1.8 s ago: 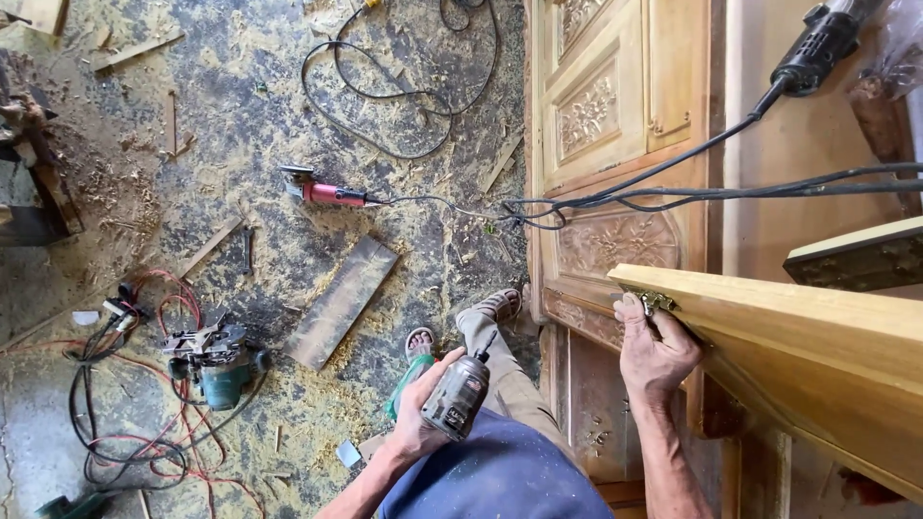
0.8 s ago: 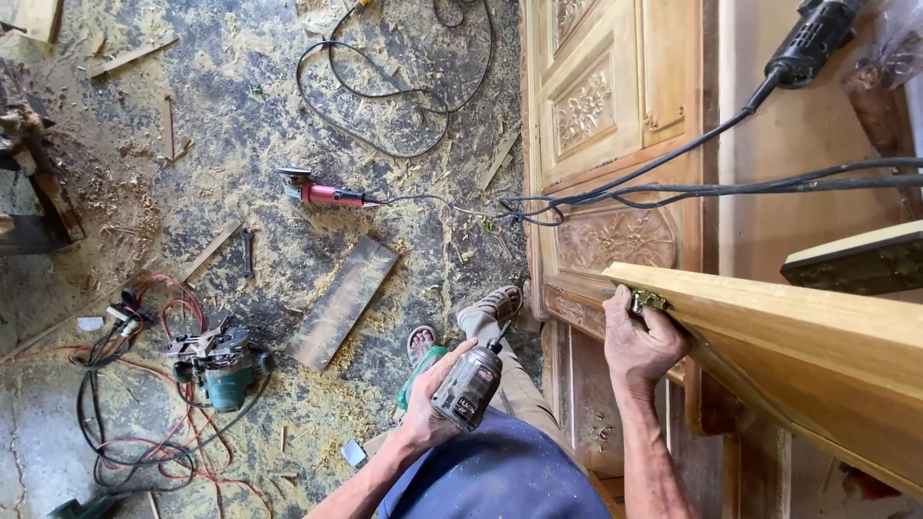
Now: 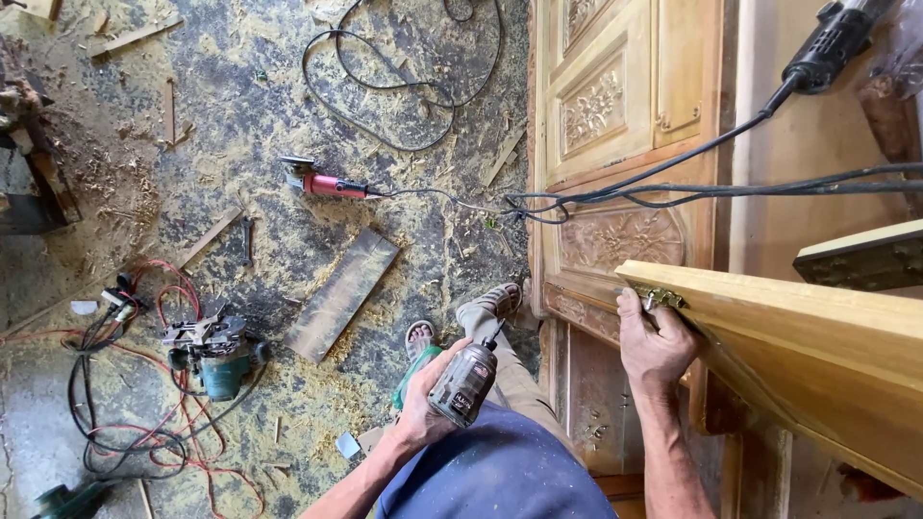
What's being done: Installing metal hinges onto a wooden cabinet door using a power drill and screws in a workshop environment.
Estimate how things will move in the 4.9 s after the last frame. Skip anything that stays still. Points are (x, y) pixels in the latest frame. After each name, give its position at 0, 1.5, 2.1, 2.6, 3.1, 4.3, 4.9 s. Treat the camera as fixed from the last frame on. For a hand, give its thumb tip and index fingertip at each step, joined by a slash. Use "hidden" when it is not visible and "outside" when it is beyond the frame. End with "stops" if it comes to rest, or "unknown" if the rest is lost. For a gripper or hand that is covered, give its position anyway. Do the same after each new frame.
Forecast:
black and green impact driver: (459, 383) (406, 405) (414, 395) (445, 427) (486, 462) outside outside
wooden cabinet door: (805, 360) (882, 341) (901, 346) (901, 346) outside hidden hidden
left hand: (473, 402)/(462, 339) (426, 429)/(404, 353) (434, 406)/(418, 347) (454, 441)/(450, 370) (502, 475)/(486, 395) outside outside
right hand: (626, 291)/(632, 319) (623, 297)/(625, 295) (659, 334)/(651, 333) (577, 393)/(574, 386) (642, 322)/(666, 309) outside outside

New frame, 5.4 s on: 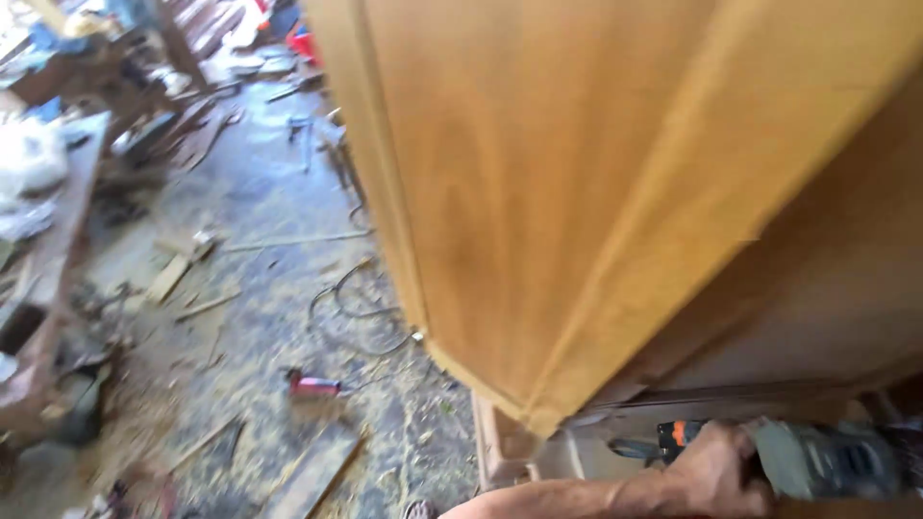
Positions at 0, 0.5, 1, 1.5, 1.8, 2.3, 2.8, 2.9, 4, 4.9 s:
grey and orange cordless drill: (786, 458) (504, 490) (374, 465) (393, 459) (394, 456) (390, 453) (390, 455) (389, 455) (394, 455) (397, 453)
wooden cabinet door: (555, 195) (555, 195) (555, 195) (461, 330) (465, 332) (485, 348) (485, 348) (485, 348) (486, 346) (497, 356)
left hand: (760, 478)/(794, 459) (434, 494)/(468, 478) (366, 458)/(365, 431) (392, 451)/(383, 420) (392, 447)/(384, 416) (386, 445)/(383, 415) (386, 442)/(385, 416) stops

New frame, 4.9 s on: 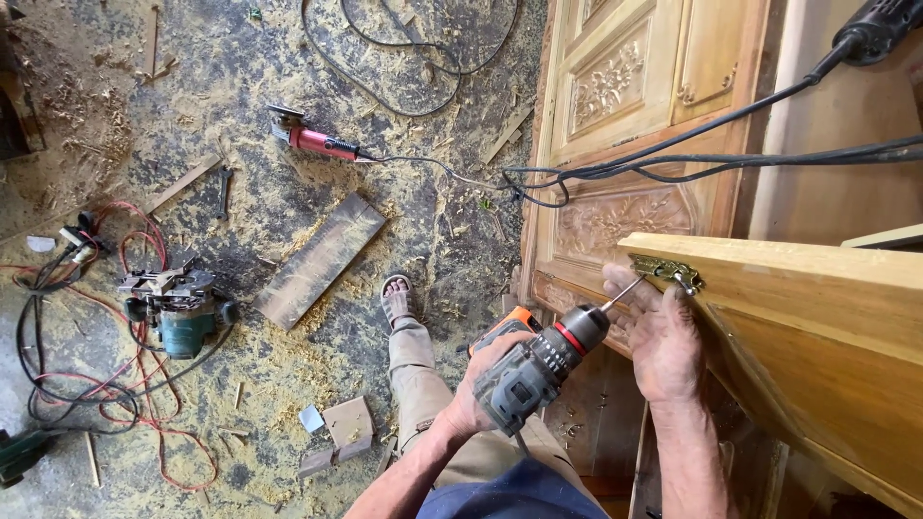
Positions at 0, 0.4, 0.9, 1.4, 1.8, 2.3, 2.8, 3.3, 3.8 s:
grey and orange cordless drill: (526, 375) (501, 395) (509, 373) (514, 373) (511, 366) (514, 369) (489, 400) (538, 418) (544, 408)
wooden cabinet door: (815, 360) (803, 351) (803, 346) (801, 346) (801, 344) (809, 347) (824, 362) (828, 354) (833, 355)
left hand: (539, 390)/(536, 344) (520, 415)/(510, 352) (527, 391)/(521, 334) (529, 392)/(524, 339) (528, 378)/(523, 335) (536, 369)/(527, 335) (511, 392)/(513, 367) (553, 427)/(550, 378) (569, 436)/(555, 365)

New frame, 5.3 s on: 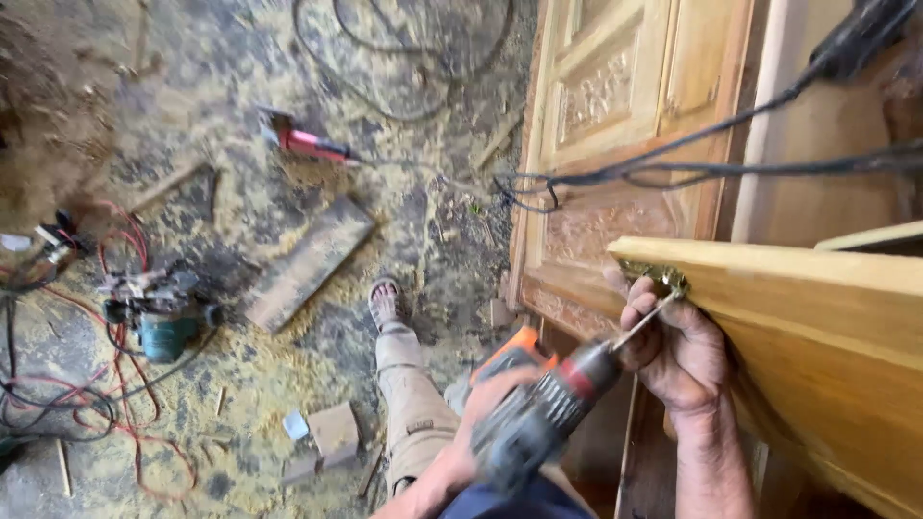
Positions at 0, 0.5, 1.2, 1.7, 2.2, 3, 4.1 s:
black and green impact driver: hidden hidden outside outside outside outside (649, 518)
grey and orange cordless drill: (531, 415) (688, 450) outside outside outside stops
wooden cabinet door: (815, 360) outside stops
right hand: (660, 312)/(609, 280) (648, 310)/(618, 300) outside outside outside outside outside

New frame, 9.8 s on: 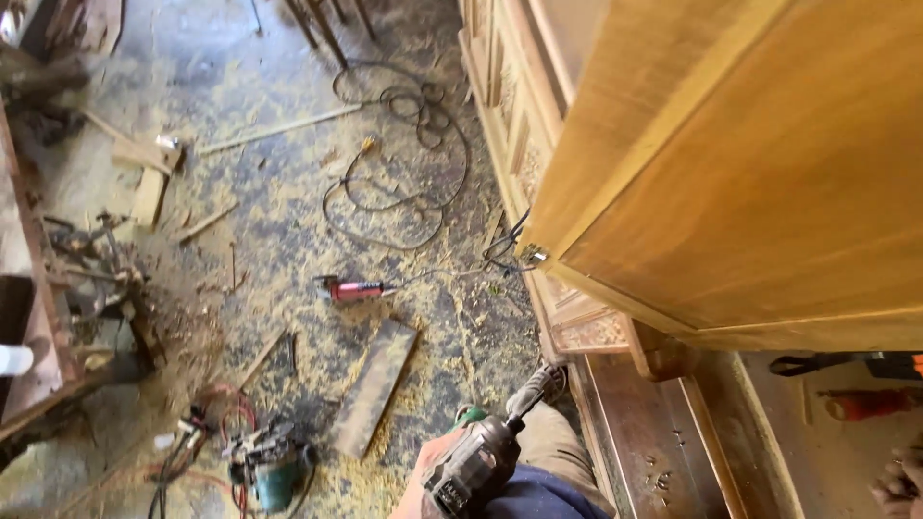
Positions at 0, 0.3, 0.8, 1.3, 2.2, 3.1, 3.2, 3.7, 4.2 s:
black and green impact driver: hidden (474, 474) (477, 424) (476, 387) (489, 371) (507, 327) (507, 328) (509, 323) (513, 354)
wooden cabinet door: (750, 187) (750, 187) (750, 187) (750, 187) (750, 187) (690, 256) (689, 256) (695, 258) (690, 273)
small screw: hidden hidden (556, 354) (547, 320) (544, 310) (554, 274) (553, 272) (554, 272) hidden
right hand: (883, 453)/(884, 451) (738, 434)/(758, 458) (555, 342)/(549, 333) (549, 326)/(547, 322) (550, 312)/(543, 310) (555, 278)/(542, 275) (554, 281)/(543, 277) (554, 288)/(571, 296) (557, 304)/(550, 297)

